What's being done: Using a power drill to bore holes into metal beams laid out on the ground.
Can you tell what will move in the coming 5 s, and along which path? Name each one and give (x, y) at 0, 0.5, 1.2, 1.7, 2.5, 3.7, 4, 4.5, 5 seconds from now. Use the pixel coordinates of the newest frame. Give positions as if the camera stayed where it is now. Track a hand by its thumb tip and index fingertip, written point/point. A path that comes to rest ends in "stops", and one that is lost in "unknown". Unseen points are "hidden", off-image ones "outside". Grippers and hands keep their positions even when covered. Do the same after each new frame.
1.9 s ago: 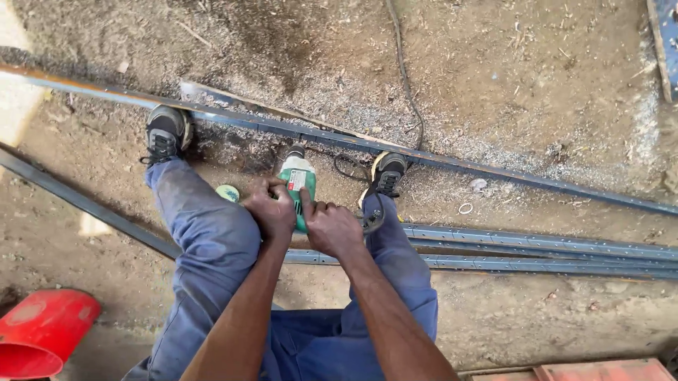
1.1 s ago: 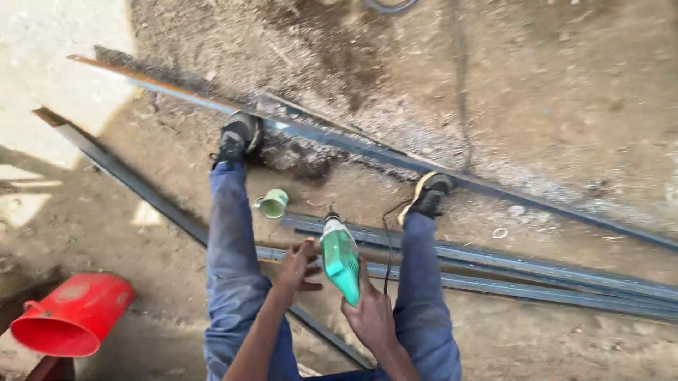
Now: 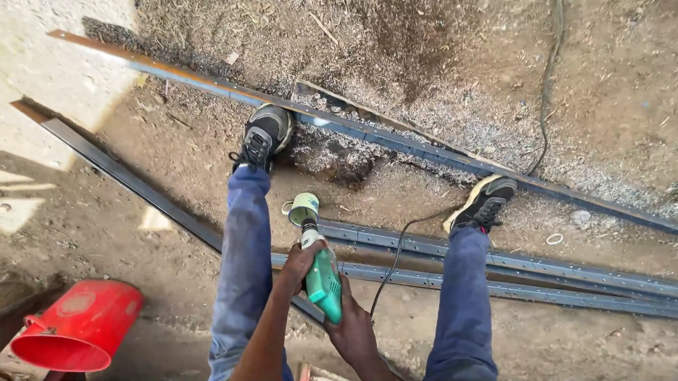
green and white power drill: (321, 273) (320, 274) (323, 279) (387, 265) (400, 223) (386, 213) (396, 218) (412, 208) (413, 208)
left hand: (325, 242)/(320, 249) (325, 244)/(312, 250) (329, 249)/(324, 253) (396, 232)/(382, 226) (412, 193)/(408, 197) (388, 216)/(368, 202) (368, 229)/(373, 212) (390, 220)/(391, 208) (389, 223)/(394, 205)
right hand: (329, 319)/(344, 273) (326, 319)/(343, 274) (329, 322)/(347, 280) (386, 318)/(416, 268) (392, 269)/(428, 230) (374, 273)/(410, 220) (383, 279)/(407, 226) (394, 271)/(421, 222) (395, 270)/(421, 220)

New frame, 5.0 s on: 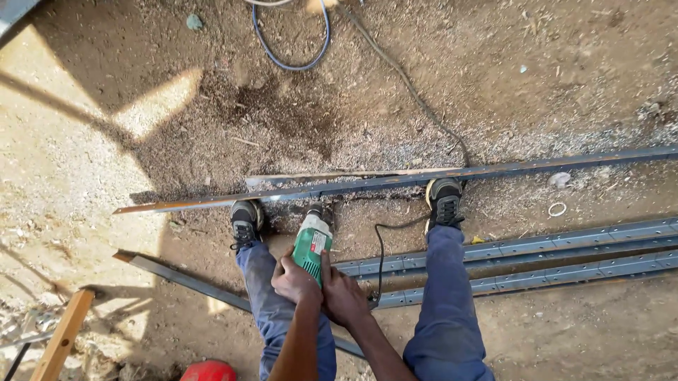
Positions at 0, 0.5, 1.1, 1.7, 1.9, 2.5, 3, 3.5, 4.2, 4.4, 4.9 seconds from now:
right hand: (318, 294)/(325, 250) (318, 294)/(322, 257) (316, 292)/(320, 256) (321, 292)/(323, 255) (320, 291)/(322, 254) (324, 291)/(324, 253) (315, 292)/(314, 250) (320, 291)/(318, 251) (321, 291)/(315, 249) (323, 296)/(319, 250) (321, 300)/(323, 279)

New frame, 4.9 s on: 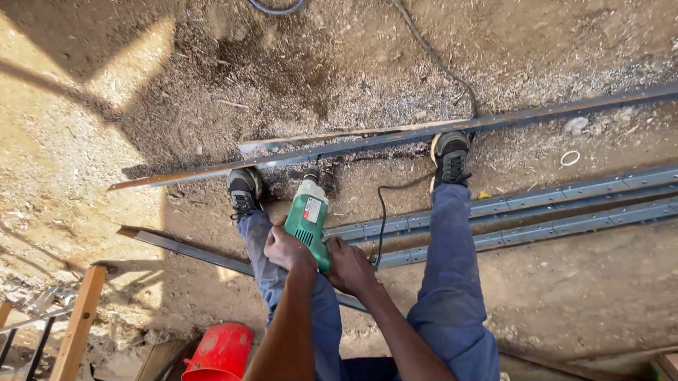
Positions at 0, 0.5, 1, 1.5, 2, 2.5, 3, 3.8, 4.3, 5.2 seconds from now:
green and white power drill: (308, 218) (310, 213) (308, 214) (308, 213) (309, 213) (310, 214) (307, 214) (302, 252) (290, 226) (275, 226)
left hand: (282, 227)/(287, 215) (284, 226)/(293, 214) (282, 225)/(290, 213) (281, 225)/(289, 214) (283, 227)/(292, 214) (285, 228)/(292, 215) (276, 227)/(283, 215) (286, 219)/(312, 223) (272, 197)/(294, 200) (247, 216)/(253, 211)
right hand: (327, 266)/(328, 246) (330, 265)/(327, 247) (329, 266)/(326, 249) (329, 267)/(327, 248) (330, 263)/(328, 246) (331, 265)/(330, 246) (326, 264)/(324, 244) (303, 299)/(319, 267) (299, 266)/(306, 245) (289, 268)/(301, 246)

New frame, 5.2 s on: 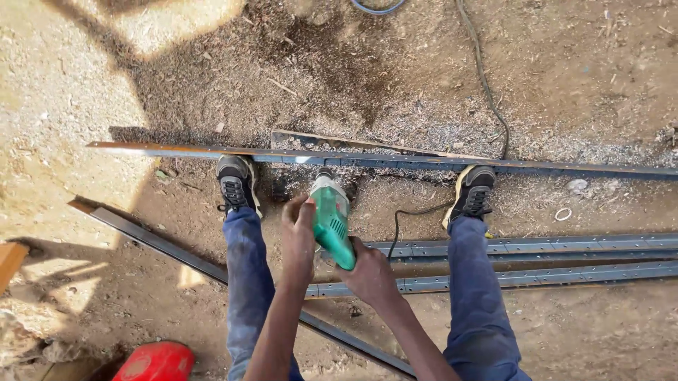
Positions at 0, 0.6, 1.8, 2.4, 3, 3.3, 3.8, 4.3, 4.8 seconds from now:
green and white power drill: (331, 217) (330, 228) (351, 214) (353, 210) (359, 212) (360, 210) (353, 208) stops
left hand: (315, 197)/(309, 196) (319, 235)/(320, 229) (344, 218)/(349, 218) (354, 217)/(357, 217) stops
right hand: (333, 268)/(346, 247) (344, 285)/(348, 261) (374, 271)/(370, 245) (372, 271)/(368, 247) (378, 266)/(375, 237) (378, 265)/(380, 223) (375, 256)/(370, 224) (370, 263)/(367, 224) (366, 263)/(363, 227)

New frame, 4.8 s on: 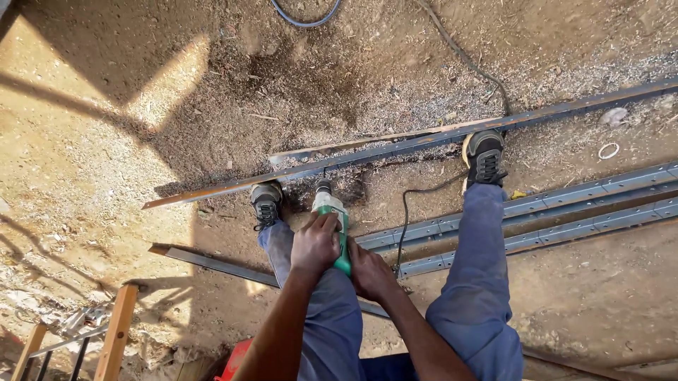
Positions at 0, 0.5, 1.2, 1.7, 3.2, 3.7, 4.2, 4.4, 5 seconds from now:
green and white power drill: (332, 221) (335, 219) (337, 217) (337, 217) (341, 213) (343, 214) (341, 218) (335, 221) (334, 281)
left hand: (333, 231)/(336, 231) (334, 227)/(339, 227) (332, 226)/(339, 227) (333, 224)/(339, 225) (333, 225)/(341, 223) (333, 225)/(342, 222) (328, 225)/(336, 223) (320, 219)/(328, 221) (315, 252)/(342, 258)
right hand: (355, 270)/(347, 238) (358, 268)/(350, 236) (360, 263)/(352, 232) (360, 261)/(353, 231) (362, 258)/(357, 228) (365, 257)/(357, 226) (367, 253)/(356, 226) (357, 265)/(349, 236) (355, 323)/(354, 279)

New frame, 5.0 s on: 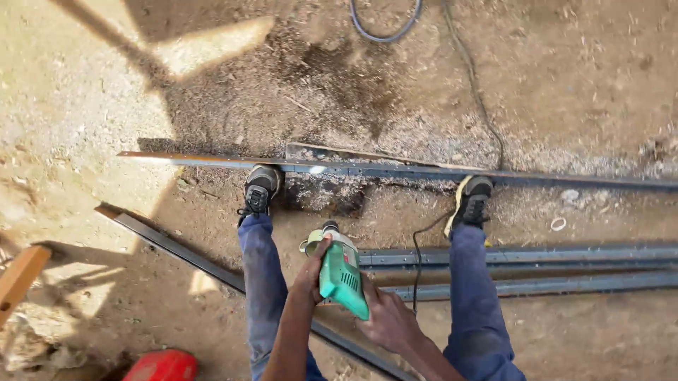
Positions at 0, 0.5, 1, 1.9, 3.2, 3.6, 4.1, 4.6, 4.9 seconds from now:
green and white power drill: (340, 270) (310, 236) (302, 222) (315, 214) (299, 202) (306, 197) (307, 198) (315, 204) (312, 201)
left hand: (330, 236)/(350, 251) (303, 205)/(318, 213) (293, 197)/(314, 205) (302, 212)/(309, 208) (291, 200)/(298, 199) (294, 195)/(303, 195) (295, 199)/(305, 201) (303, 197)/(294, 197) (305, 199)/(312, 197)
right hand: (355, 317)/(362, 272) (312, 276)/(331, 238) (312, 268)/(325, 227) (323, 258)/(329, 225) (319, 242)/(314, 214) (324, 231)/(320, 206) (322, 238)/(320, 212) (326, 249)/(330, 223) (314, 244)/(319, 222)

